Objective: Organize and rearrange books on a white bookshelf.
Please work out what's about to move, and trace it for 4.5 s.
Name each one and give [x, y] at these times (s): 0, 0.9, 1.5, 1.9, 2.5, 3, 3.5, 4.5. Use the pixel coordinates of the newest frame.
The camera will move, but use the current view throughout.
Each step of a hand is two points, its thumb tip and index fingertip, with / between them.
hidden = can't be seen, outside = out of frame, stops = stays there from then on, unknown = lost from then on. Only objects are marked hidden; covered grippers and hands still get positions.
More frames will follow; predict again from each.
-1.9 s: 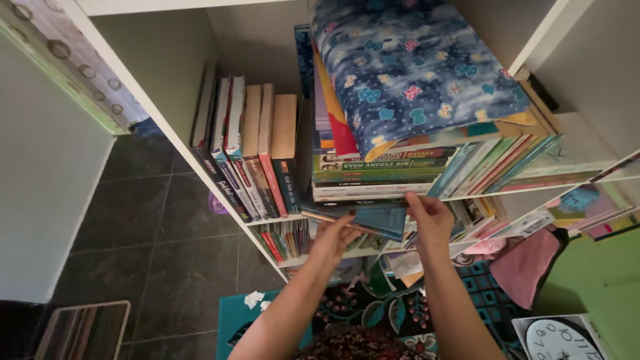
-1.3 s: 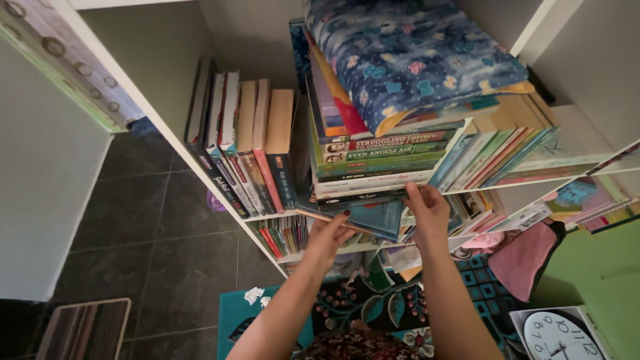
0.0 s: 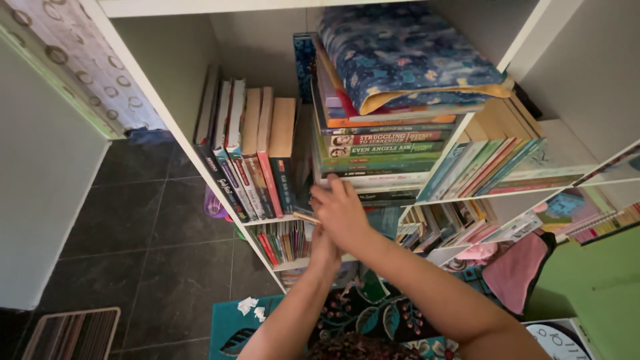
teal book 'Berislam Secara Toleran': [378, 220] [358, 221] [357, 220] [347, 233] [323, 251] [299, 264] [287, 274] [500, 284]
cream book 'Parenting Your Adult Children': [305, 217] [324, 224] [320, 225] [307, 244] [272, 253] [247, 255] [235, 266] [474, 253]
pile of assorted paperbacks: [382, 155] [380, 152] [381, 152] [376, 150] [384, 175] [377, 171] [383, 173] [397, 173]
left hand: [335, 216]/[335, 206] [348, 217]/[342, 213] [349, 219]/[344, 215] [336, 239]/[334, 237] [309, 268]/[310, 255] [287, 281]/[292, 269] [274, 291]/[278, 280] [500, 318]/[487, 258]
right hand: [320, 214]/[319, 202] [408, 196]/[378, 204] [404, 195]/[387, 195] [402, 196]/[388, 201] [406, 201]/[399, 199] [340, 213]/[330, 198] [325, 207]/[317, 191] [512, 289]/[496, 276]

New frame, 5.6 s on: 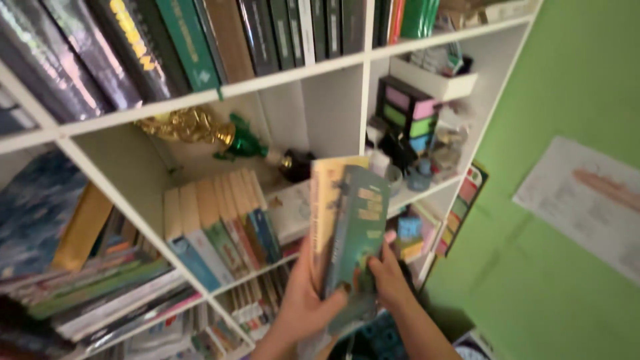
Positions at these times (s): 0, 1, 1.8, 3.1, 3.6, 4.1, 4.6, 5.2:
teal book 'Berislam Secara Toleran': [358, 245] [313, 195] [314, 202] [320, 192] [331, 202] [328, 195] [325, 182] [305, 203]
cream book 'Parenting Your Adult Children': [328, 215] [269, 164] [276, 170] [277, 164] [305, 167] [282, 179] [277, 187] [219, 308]
left hand: [343, 289]/[321, 223] [326, 219]/[283, 183] [328, 220]/[284, 192] [328, 195]/[292, 174] [344, 195]/[311, 171] [283, 197]/[266, 186] [262, 211]/[254, 200] [235, 345]/[223, 333]
right hand: [368, 258]/[370, 231] [363, 62]/[372, 31] outside [351, 205]/[349, 182] [358, 207]/[349, 200] [364, 205]/[352, 200] [356, 197]/[354, 176] [259, 293]/[243, 270]

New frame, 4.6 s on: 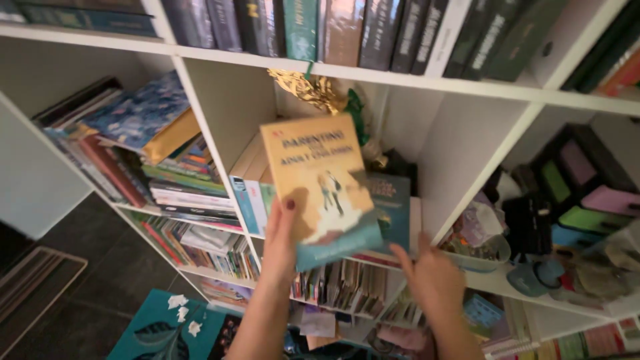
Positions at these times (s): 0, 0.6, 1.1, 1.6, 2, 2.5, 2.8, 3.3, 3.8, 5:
teal book 'Berislam Secara Toleran': [388, 212] [332, 226] stops
cream book 'Parenting Your Adult Children': [320, 190] [189, 258] [0, 245] [57, 189] [51, 188] outside [1, 189] [5, 195] [55, 208] [107, 150]
thick black paperback: hidden hidden [130, 149] [130, 149] [130, 149] [129, 148] [127, 148] [136, 154] [113, 148] [80, 137]
left hand: [288, 204]/[295, 188] [193, 296]/[195, 278] [62, 278]/[62, 268] [89, 225]/[89, 222] [90, 227]/[91, 224] [55, 221]/[44, 207] [59, 222]/[50, 207] [67, 225]/[55, 216] [104, 215]/[104, 203] [140, 197]/[128, 176]
right hand: [395, 253]/[411, 230] [255, 267]/[258, 238] [93, 274]/[99, 238] [114, 228]/[109, 203] [85, 179]/[72, 150] [93, 177]/[84, 154] [95, 185]/[86, 168] [119, 185]/[108, 167] [101, 184]/[91, 160] [99, 172]/[92, 151]

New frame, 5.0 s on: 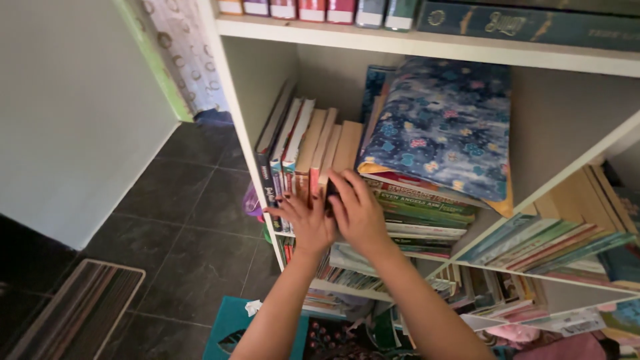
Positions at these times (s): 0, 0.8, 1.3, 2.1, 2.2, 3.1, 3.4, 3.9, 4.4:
cream book 'Parenting Your Adult Children': [328, 165] [331, 155] [328, 157] [331, 178] stops
thick black paperback: [345, 160] [339, 173] [339, 173] [339, 173] [339, 173] [339, 173] [339, 173] [331, 182] [332, 179]
left hand: [331, 211]/[316, 188] [320, 196]/[318, 183] [312, 195]/[311, 179] [309, 199]/[309, 187] [310, 202]/[309, 188] [337, 246]/[315, 228] [339, 248]/[317, 228] [342, 250]/[323, 228] [338, 249]/[333, 233]
right hand: [334, 197]/[334, 172] [328, 205]/[329, 177] [322, 203]/[322, 184] [319, 204]/[322, 198] [318, 206]/[321, 199] [332, 212]/[341, 197] [323, 209]/[335, 179] [326, 204]/[336, 188] [330, 213]/[332, 182]

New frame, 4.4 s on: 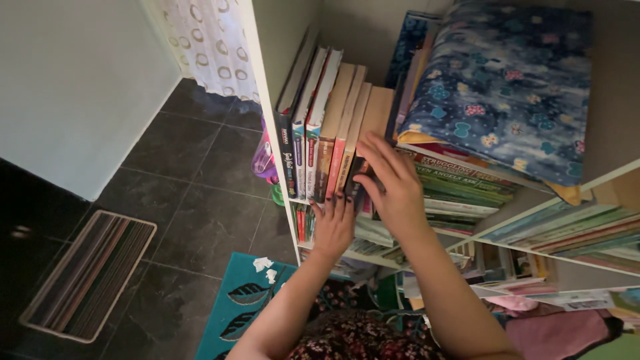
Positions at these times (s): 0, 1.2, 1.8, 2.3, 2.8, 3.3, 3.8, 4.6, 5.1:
yellow picture book 'Am I Doing Okay?': hidden hidden hidden hidden hidden [459, 154] [483, 160] [470, 173] [479, 181]
folded blue patterned cloth: [502, 95] [502, 95] [502, 95] [502, 95] [502, 95] [502, 95] [527, 87] [526, 87] [532, 76]
left hand: [351, 215]/[347, 198] [354, 220]/[333, 194] [341, 204]/[308, 185] [343, 204]/[308, 184] [362, 220]/[332, 192] [423, 183]/[411, 147] [416, 173]/[416, 139] [420, 194]/[420, 155] [406, 209]/[412, 158]
right hand: [354, 179]/[362, 144] [368, 188]/[369, 164] [350, 198]/[371, 166] [348, 203]/[370, 169] [385, 233]/[386, 199] [547, 193]/[517, 181] [554, 166]/[516, 176] [563, 181]/[565, 129] [588, 157]/[595, 114]

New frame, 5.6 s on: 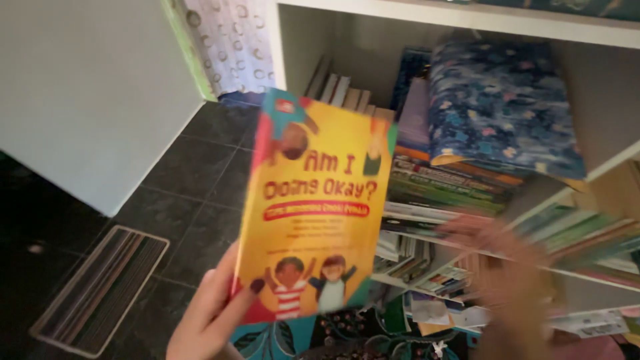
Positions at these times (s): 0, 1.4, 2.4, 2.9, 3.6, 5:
yellow picture book 'Am I Doing Okay?': [312, 212] [302, 204] [281, 219] [295, 245] [271, 250] [326, 161]
left hand: [253, 289]/[253, 239] [291, 263]/[285, 238] [282, 265]/[278, 257] [296, 246]/[295, 241] [292, 243]/[289, 234] [320, 216]/[299, 193]
right hand: [452, 249]/[462, 231] [291, 239]/[300, 206] [313, 154]/[317, 136] [320, 160]/[316, 138] [319, 160]/[315, 133] [328, 159]/[340, 116]

